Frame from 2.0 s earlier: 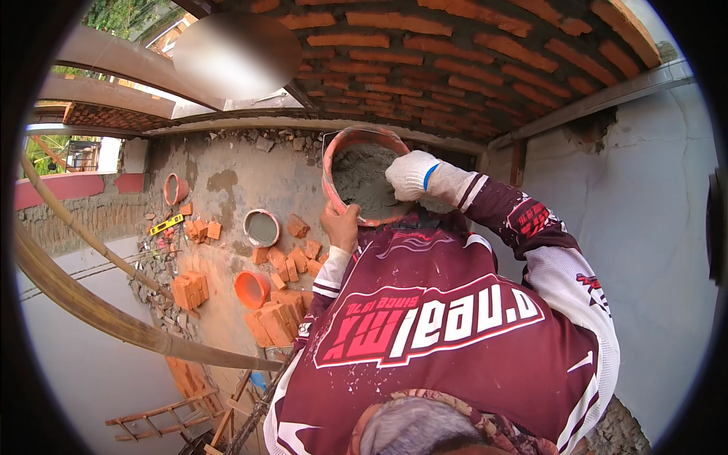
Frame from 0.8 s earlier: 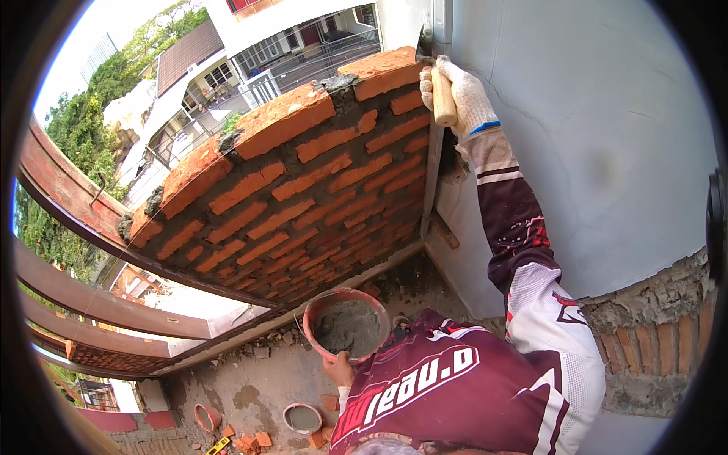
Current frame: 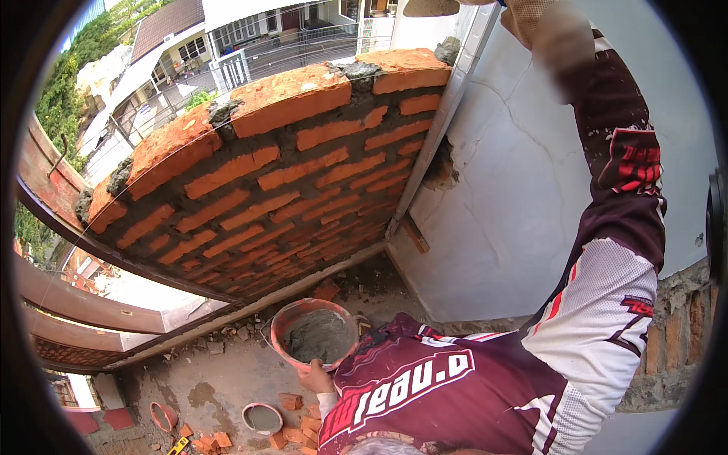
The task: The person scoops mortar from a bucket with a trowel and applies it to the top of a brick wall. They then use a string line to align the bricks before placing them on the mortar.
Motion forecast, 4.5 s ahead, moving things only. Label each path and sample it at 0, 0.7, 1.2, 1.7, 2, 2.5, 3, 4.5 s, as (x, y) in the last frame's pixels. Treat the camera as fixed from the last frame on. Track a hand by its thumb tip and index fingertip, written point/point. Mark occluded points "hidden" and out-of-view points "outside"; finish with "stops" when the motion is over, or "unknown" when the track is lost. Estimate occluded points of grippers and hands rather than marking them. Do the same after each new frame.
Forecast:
pink-red mortar bucket: (314, 336) (310, 348) (309, 347) (304, 353) (296, 351) (287, 353) (285, 360) (333, 316)
steel trowel with wooden handle: (437, 7) (447, 26) (445, 35) (443, 16) (425, 50) (408, 69) (282, 301) (349, 329)
left hand: (316, 361)/(312, 362) (316, 373)/(310, 373) (313, 371)/(309, 372) (310, 376)/(305, 376) (299, 376)/(294, 378) (289, 374)/(285, 377) (293, 371)/(291, 371) (336, 424)/(327, 426)
right hand: (440, 3)/outside (422, 14)/(429, 7) (427, 15)/(432, 7) (439, 4)/outside (460, 51)/(468, 48) (418, 56)/(420, 75) (312, 291)/(306, 282) (351, 331)/(354, 327)

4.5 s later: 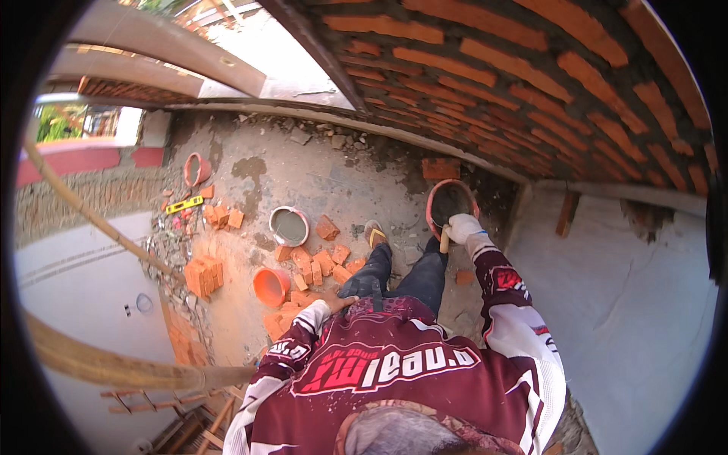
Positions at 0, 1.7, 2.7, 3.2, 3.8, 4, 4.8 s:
pink-red mortar bucket: (452, 208) (605, 352) hidden hidden hidden hidden hidden
right hand: (447, 231)/(452, 230) (687, 221)/(696, 220) unknown

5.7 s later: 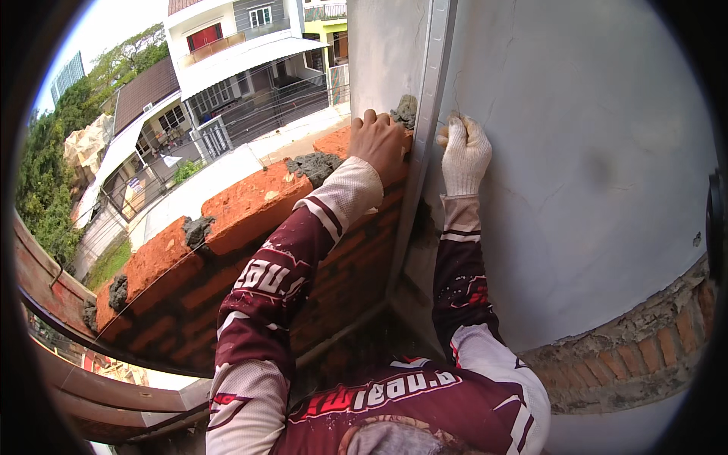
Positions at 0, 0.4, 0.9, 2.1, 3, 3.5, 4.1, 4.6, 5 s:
thin white string line: (425, 134) (423, 101) (436, 23) (435, 15) (427, 20) (427, 14) (433, 15) (435, 16) (440, 13)
left hand: (399, 150)/(393, 139) (400, 96)/(393, 94) (408, 18)/(403, 22) (419, 12)/(421, 7) outside outside outside outside (447, 3)/(418, 5)
right hand: (456, 120)/(450, 118) (462, 90)/(456, 87) (472, 23)/(466, 22) (449, 25)/(451, 19) (457, 28)/(456, 21) (446, 23)/(455, 22) (441, 19)/(451, 17) (446, 11)/(450, 1) (446, 18)/(451, 9)

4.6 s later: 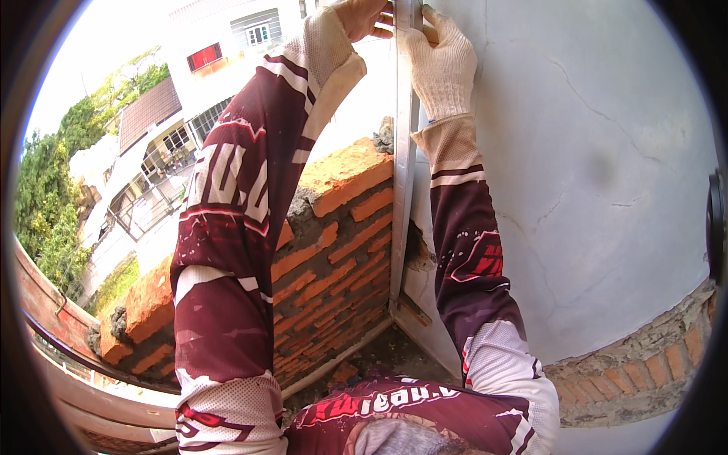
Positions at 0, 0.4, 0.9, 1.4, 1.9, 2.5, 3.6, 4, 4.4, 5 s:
thin white string line: (403, 28) (409, 24) (412, 19) (410, 27) (409, 37) (69, 376) stops
left hand: outside/(412, 3) (415, 12)/(387, 18) (407, 17)/(392, 4) (382, 33)/(376, 34) (385, 37)/(390, 39) (362, 313)/(360, 301) (280, 416)/(282, 415) (286, 437)/(288, 437) (289, 444)/(290, 446) outside
right hand: (411, 22)/(417, 10) (415, 30)/(421, 18) (426, 12)/(425, 16) (422, 15)/(419, 14) (423, 24)/(418, 24) (396, 184)/(405, 160) (339, 140)/(356, 132) (297, 179)/(318, 151) (366, 372)/(370, 361) (353, 386)/(362, 388)

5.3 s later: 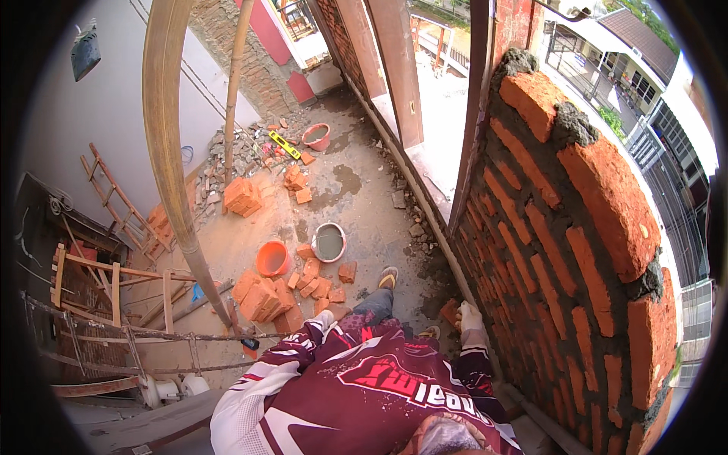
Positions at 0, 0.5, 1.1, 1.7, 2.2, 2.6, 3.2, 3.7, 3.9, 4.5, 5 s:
thin white string line: (392, 6) (392, 6) (392, 6) (392, 6) (392, 6) (392, 6) (392, 6) (392, 6) (392, 6) (349, 9) (354, 6)
left hand: (350, 311)/(344, 312) (326, 276)/(324, 281) (312, 185)/(310, 187) (290, 169)/(289, 172) (316, 129)/(314, 135) (308, 113)/(307, 117) outside outside outside outside outside
right hand: (463, 303)/(459, 306) (447, 333)/(447, 339) (398, 270)/(402, 275) (386, 154)/(390, 160) (380, 122)/(383, 129) (377, 128)/(379, 135) (327, 54)/(332, 56) (314, 33)/(317, 35) (310, 23)/(313, 24) outside outside

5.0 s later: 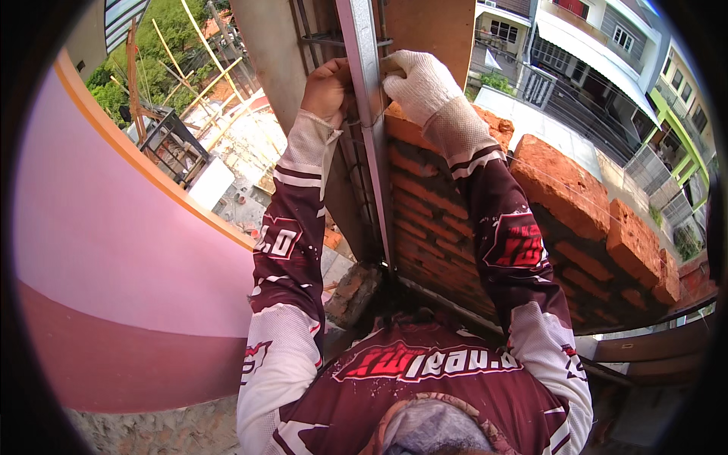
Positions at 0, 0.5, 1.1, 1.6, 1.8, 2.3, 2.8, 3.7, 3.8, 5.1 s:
thin white string line: (366, 121) (365, 142) (370, 102) (365, 3) outside outside (332, 5) outside outside outside
left hand: (350, 61)/(354, 62) (353, 138)/(368, 144) (321, 100)/(322, 106) (283, 12)/(288, 18) (279, 1)/(286, 7) outside/(288, 1) (282, 18)/(304, 14) (266, 32)/(306, 15) (265, 31)/(306, 13) (393, 27)/(404, 19)
right hand: (392, 77)/(388, 71) (385, 138)/(386, 130) (436, 119)/(433, 104) (447, 1)/outside outside outside (362, 57)/(365, 43) outside outside (443, 49)/(445, 24)

